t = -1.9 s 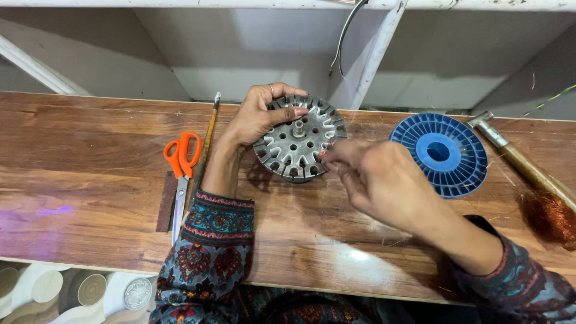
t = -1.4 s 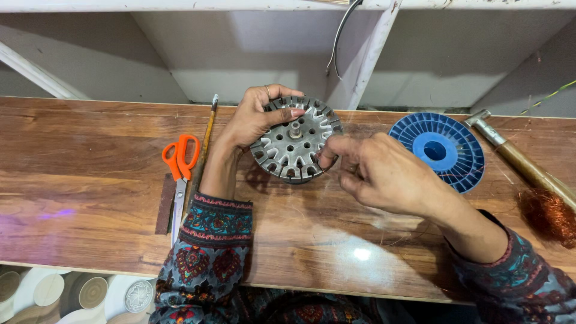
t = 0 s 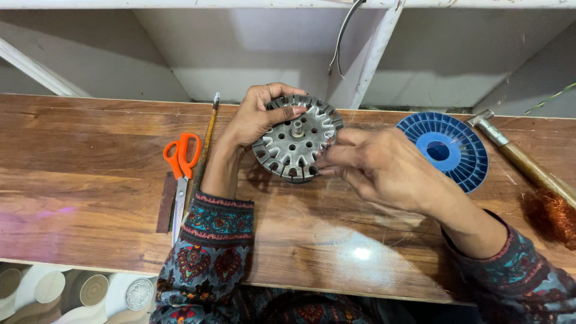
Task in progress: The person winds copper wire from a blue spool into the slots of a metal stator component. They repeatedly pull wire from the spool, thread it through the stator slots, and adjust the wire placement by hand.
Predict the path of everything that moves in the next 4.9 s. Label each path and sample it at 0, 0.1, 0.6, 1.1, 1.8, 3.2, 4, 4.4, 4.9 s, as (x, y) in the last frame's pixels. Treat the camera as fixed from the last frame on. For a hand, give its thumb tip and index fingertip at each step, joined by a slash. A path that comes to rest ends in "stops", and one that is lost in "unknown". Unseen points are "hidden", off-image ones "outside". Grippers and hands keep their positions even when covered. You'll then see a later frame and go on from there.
round slotted metal stator: (297, 138) (297, 138) (298, 138) (299, 138) (299, 138) (274, 128) stops
blue spool of copper wire: (441, 151) (441, 151) (441, 151) (441, 151) (441, 151) (441, 151) (411, 159) (418, 171) (355, 114)
thin copper wire strand: (318, 166) (322, 164) (305, 171) hidden hidden hidden (422, 107) (409, 114) (396, 121)
left hand: (302, 113)/(305, 97) (302, 112)/(305, 97) (301, 114)/(305, 98) (300, 111)/(305, 96) (300, 112)/(304, 97) (387, 240)/(424, 219) (404, 216)/(392, 114) (384, 210)/(391, 111) (324, 154)/(289, 62)
right hand: (336, 172)/(320, 163) (335, 173)/(327, 165) (311, 176)/(307, 183) (300, 209)/(288, 202) (329, 263)/(333, 260) (372, 231)/(340, 208) (431, 109)/(415, 108) (450, 112)/(394, 110) (461, 146)/(363, 145)

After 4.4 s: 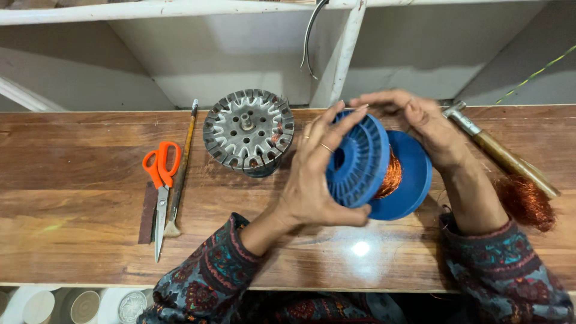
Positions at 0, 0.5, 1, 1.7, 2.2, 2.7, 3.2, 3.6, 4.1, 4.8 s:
blue spool of copper wire: (376, 166) (312, 115) (273, 89) (305, 105) (355, 176) (315, 113) (344, 165) (323, 115) (356, 185) (346, 139)
thin copper wire strand: (384, 110) (373, 118) (364, 124) (343, 188) (370, 137) (339, 181) (357, 135) (343, 189) (370, 145) (393, 144)
left hand: (362, 205)/(360, 108) (295, 155)/(259, 66) (195, 126)/(225, 89) (321, 169)/(234, 91) (294, 225)/(300, 104) (331, 175)/(262, 96) (298, 210)/(299, 83) (328, 174)/(272, 92) (293, 230)/(335, 132) (338, 196)/(336, 112)
right hand: (417, 106)/(367, 107) (426, 139)/(337, 144) (369, 117)/(362, 125) (365, 221)/(369, 223) (387, 137)/(384, 144) (353, 190)/(351, 197) (360, 144)/(351, 145) (362, 195)/(352, 201) (386, 146)/(380, 146) (411, 139)/(407, 147)

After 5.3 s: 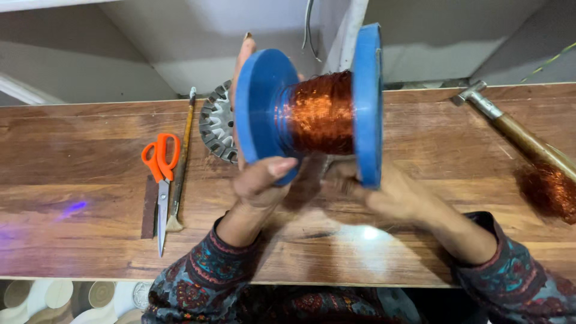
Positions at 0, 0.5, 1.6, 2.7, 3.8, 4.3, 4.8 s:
blue spool of copper wire: (313, 113) (354, 141) (376, 165) (392, 187) (406, 187) (399, 171) (399, 171)
thin copper wire strand: (322, 178) (403, 163) (421, 145) (420, 142) (394, 99) (335, 127) (347, 131)
left hand: (293, 163)/(241, 50) (335, 199)/(349, 110) (367, 222)/(399, 151) (352, 227)/(389, 131) (388, 191)/(375, 124) (388, 172)/(368, 137) (352, 144)/(356, 140)
right hand: (343, 182)/(336, 170) (424, 172)/(409, 182) (441, 153)/(423, 158) (440, 130)/(430, 137) (404, 99)/(408, 112) (343, 123)/(354, 126) (338, 115)/(339, 101)

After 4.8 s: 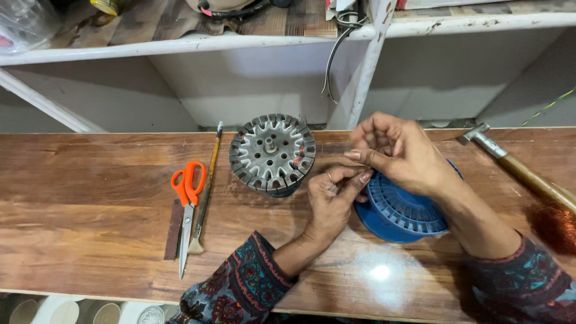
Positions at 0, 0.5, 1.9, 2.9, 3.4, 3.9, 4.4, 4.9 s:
thin copper wire strand: (360, 165) (361, 168) (341, 168) (348, 175) (348, 178) (351, 172) (367, 178) (360, 170)
left hand: (365, 177)/(368, 173) (357, 168)/(347, 175) (322, 184)/(321, 185) (343, 167)/(346, 157) (349, 170)/(356, 155) (352, 171)/(356, 167) (360, 181)/(363, 176) (353, 174)/(358, 173)
right hand: (352, 151)/(353, 138) (355, 187)/(346, 176) (358, 167)/(354, 164) (357, 177)/(352, 173) (354, 180)/(360, 177) (352, 186)/(357, 169) (370, 188)/(350, 172) (368, 173)/(358, 165)

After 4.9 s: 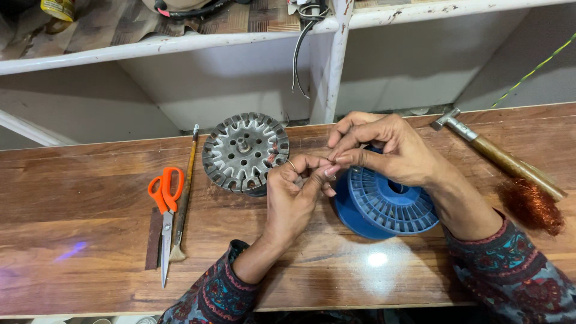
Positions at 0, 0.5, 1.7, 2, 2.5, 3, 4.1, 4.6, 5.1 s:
right hand: (343, 165)/(332, 158) (346, 156)/(351, 164) (340, 165)/(330, 160) (336, 164)/(328, 156) (342, 159)/(351, 157) (357, 141)/(344, 142) (349, 152)/(359, 162) (358, 162)/(339, 156) (344, 161)/(333, 152)

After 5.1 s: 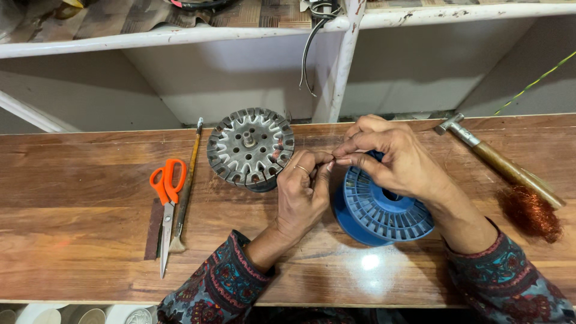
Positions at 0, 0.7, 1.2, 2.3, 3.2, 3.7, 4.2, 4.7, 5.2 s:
right hand: (348, 161)/(337, 151) (352, 146)/(351, 138) (348, 161)/(346, 152) (347, 158)/(342, 152) (361, 133)/(358, 129) (346, 160)/(346, 151) (346, 148)/(365, 158) (347, 143)/(354, 148) (348, 150)/(352, 149)

